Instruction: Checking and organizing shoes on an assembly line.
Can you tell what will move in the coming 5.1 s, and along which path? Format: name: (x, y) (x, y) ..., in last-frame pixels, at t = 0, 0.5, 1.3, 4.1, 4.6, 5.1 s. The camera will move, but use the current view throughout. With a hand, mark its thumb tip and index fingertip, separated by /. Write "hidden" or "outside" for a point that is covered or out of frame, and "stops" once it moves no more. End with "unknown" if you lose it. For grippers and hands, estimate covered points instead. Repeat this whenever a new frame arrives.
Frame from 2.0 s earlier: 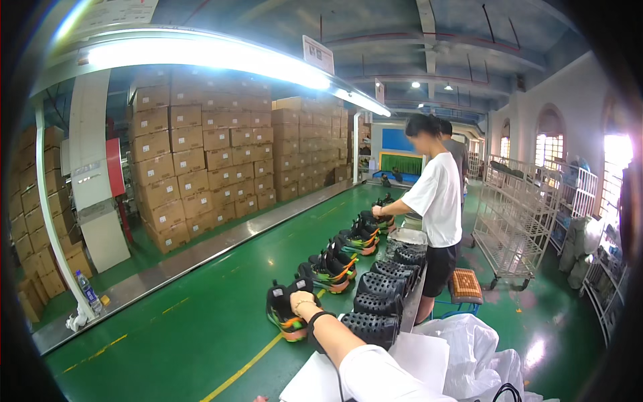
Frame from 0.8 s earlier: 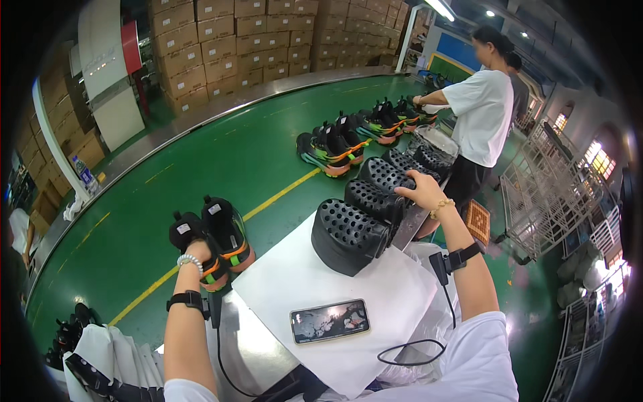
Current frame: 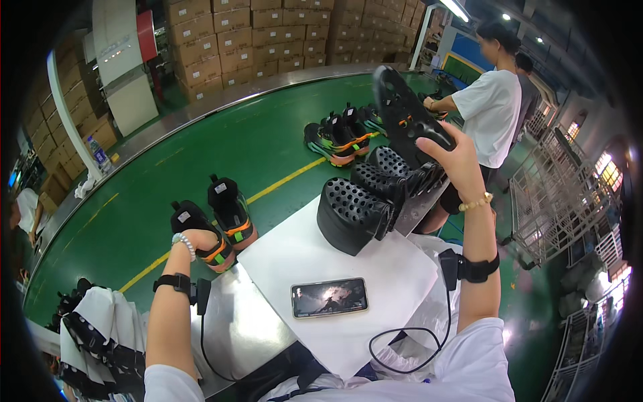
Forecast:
black sneaker with orange and green sole: (204, 237) (175, 247) (182, 246) (139, 267) stops
black sneaker with orange and green sole: (232, 212) (232, 212) (232, 212) (217, 219) stops
black perforated shoe insert: (410, 116) (217, 248) hidden hidden hidden hidden
left hand: (219, 248)/(217, 250) (227, 263)/(215, 257) (232, 251)/(220, 241) (254, 240)/(255, 240) (243, 261)/(243, 265) (229, 233)/(229, 235)
right hand: (419, 144)/(427, 132) (218, 246)/(233, 225) (210, 226)/(220, 217) unknown

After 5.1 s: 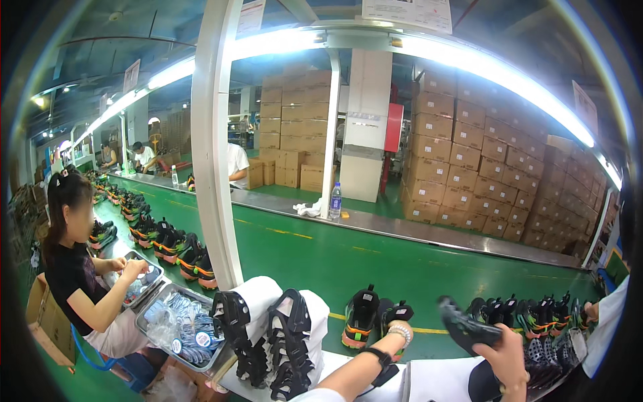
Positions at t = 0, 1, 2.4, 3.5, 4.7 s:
black sneaker with orange and green sole: (361, 319) (361, 319) (361, 319) (361, 319) (330, 298)
black sneaker with orange and green sole: (394, 324) (378, 323) (376, 329) (364, 305) (356, 302)
black sneaker with orange and green sole: (484, 319) (484, 319) (484, 319) (457, 319) (416, 329)
black sneaker with orange and green sole: (501, 317) (501, 317) (501, 317) (484, 319) (441, 331)
left hand: (394, 337)/(390, 338) (386, 356)/(376, 344) (361, 376)/(363, 364) (355, 324)/(337, 315) (354, 332)/(354, 325)
right hand: (465, 348)/(477, 335) (373, 334)/(377, 332) outside (475, 303)/(482, 301) (428, 327)/(433, 326)

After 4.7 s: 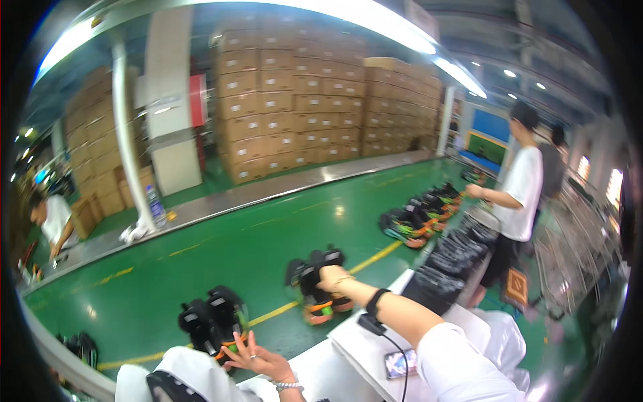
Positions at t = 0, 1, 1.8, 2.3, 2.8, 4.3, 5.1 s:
black sneaker with orange and green sole: (203, 330) (191, 341) stops
black sneaker with orange and green sole: (230, 317) (211, 333) stops
black sneaker with orange and green sole: (309, 292) (275, 302) (278, 312) (281, 314) (267, 315) (242, 320) (242, 320)
black sneaker with orange and green sole: (336, 280) (306, 293) (306, 293) (306, 293) (306, 293) (282, 305) (294, 321)
black perforated shoe insert: hidden (441, 256) (477, 231) (330, 303) hidden hidden hidden
left hand: (253, 347)/(248, 335) (299, 289)/(297, 288) (304, 323)/(304, 324) (282, 317)/(278, 307) (304, 340)/(274, 332) (285, 304)/(283, 304) (297, 324)/(295, 323)
right hand: (320, 286)/(324, 281) (447, 264)/(457, 258) (486, 255)/(487, 234) (334, 306)/(349, 286) (275, 318)/(279, 315) (469, 238)/(470, 233) (472, 250)/(480, 238)

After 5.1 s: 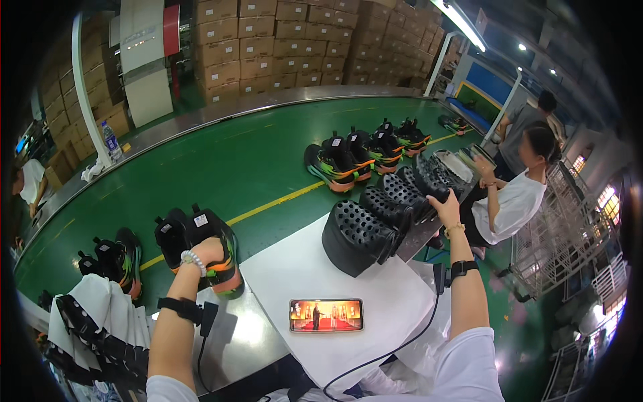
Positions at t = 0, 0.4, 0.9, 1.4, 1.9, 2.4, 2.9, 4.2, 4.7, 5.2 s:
black sneaker with orange and green sole: (176, 242) (176, 242) (176, 242) (176, 242) (176, 242) (159, 254) (173, 249) (141, 244) (141, 244) (138, 252)
black sneaker with orange and green sole: (216, 251) (206, 234) (197, 238) (193, 237) (192, 238) (189, 242) (207, 234) (169, 239) (169, 239) (163, 244)
black sneaker with orange and green sole: (331, 167) (331, 167) (331, 167) (331, 167) (331, 167) (331, 167) (331, 167) (290, 176) (251, 197) (221, 228)
black sneaker with orange and green sole: (352, 157) (352, 157) (352, 157) (352, 157) (352, 157) (352, 157) (352, 157) (318, 171) (287, 188) (239, 211)
black perforated shoe insert: (432, 179) (441, 143) (235, 189) hidden hidden hidden hidden hidden hidden hidden
left hand: (219, 255)/(217, 254) (215, 241)/(213, 242) (206, 256)/(205, 259) (203, 273)/(191, 255) (202, 278)/(194, 262) (174, 278)/(156, 267) (197, 309)/(191, 307) (181, 260)/(162, 257) (181, 261)/(159, 257) (165, 267)/(152, 258)
right hand: (426, 198)/(440, 186) (445, 181)/(456, 157) (261, 225)/(275, 187) (194, 246)/(201, 228) (197, 247)/(200, 247) (189, 253)/(197, 241) (225, 309)/(213, 284) (311, 172)/(320, 169) (271, 198)/(272, 197) (272, 249)/(283, 244)

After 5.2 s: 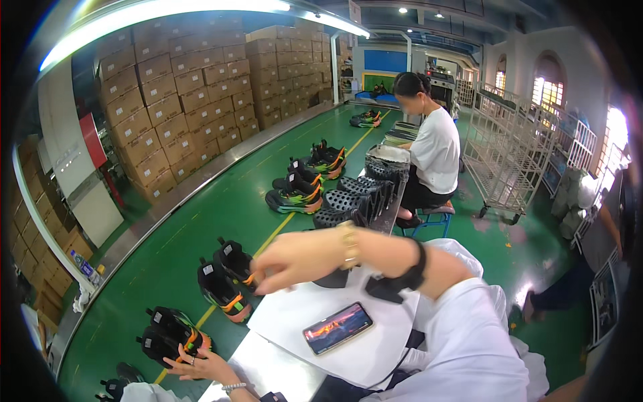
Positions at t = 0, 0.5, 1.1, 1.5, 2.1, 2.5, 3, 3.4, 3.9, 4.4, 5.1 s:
black sneaker with orange and green sole: (164, 349) (151, 367) stops
black sneaker with orange and green sole: (182, 333) (166, 347) stops
black sneaker with orange and green sole: (223, 290) (219, 292) (207, 308) (214, 316) (216, 310) (209, 315) (211, 315) (211, 317) (209, 328) (188, 334) (188, 334)
black sneaker with orange and green sole: (241, 265) (241, 265) (241, 265) (241, 265) (241, 265) (241, 265) (241, 265) (241, 265) (241, 265) (218, 300) (216, 315)
black perforated shoe insert: hidden hidden (348, 185) (348, 185) (352, 175) (237, 303) hidden hidden hidden hidden hidden
left hand: (193, 350)/(178, 347) (216, 294)/(214, 292) (213, 311)/(213, 310) (223, 322)/(222, 325) (228, 303)/(226, 306) (210, 341)/(225, 336) (216, 341)/(231, 340) (242, 334)/(225, 327) (202, 345)/(201, 341) (203, 297)/(204, 294) (231, 306)/(232, 310)
right hand: (268, 289)/(274, 283) (418, 135)/(421, 125) (352, 191)/(358, 185) (356, 190)/(360, 187) (367, 191)/(376, 174) (247, 301)/(253, 278) (212, 316)/(219, 310) (217, 318)/(220, 316) (194, 324)/(198, 321) (373, 184)/(380, 175) (370, 206)/(379, 188)

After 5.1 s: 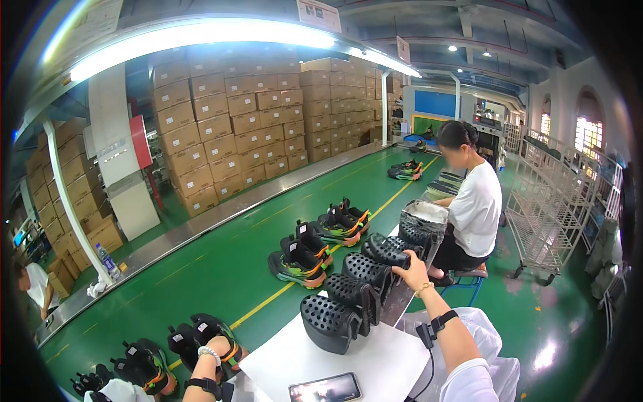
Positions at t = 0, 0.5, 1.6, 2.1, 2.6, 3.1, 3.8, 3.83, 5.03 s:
black sneaker with orange and green sole: (188, 348) (188, 348) (188, 348) (188, 348) (175, 361) (173, 368) (124, 341) stops
black sneaker with orange and green sole: (221, 342) (215, 336) (218, 338) (217, 345) (211, 341) (229, 347) (234, 329) stops
black perforated shoe insert: (389, 250) (274, 274) hidden hidden hidden hidden hidden hidden hidden
left hand: (237, 338)/(237, 341) (227, 345)/(224, 346) (231, 364)/(223, 360) (225, 366)/(219, 362) (200, 379)/(198, 380) (223, 400)/(217, 398) (216, 363)/(232, 364) (217, 362)/(234, 363) (235, 364)/(221, 349)
right hand: (393, 269)/(406, 251) (294, 305)/(307, 273) (219, 339)/(222, 337) (213, 341)/(214, 338) (233, 386)/(227, 367) (243, 398)/(232, 379) (240, 283)/(246, 276) (249, 287)/(257, 284) (293, 267)/(298, 264)

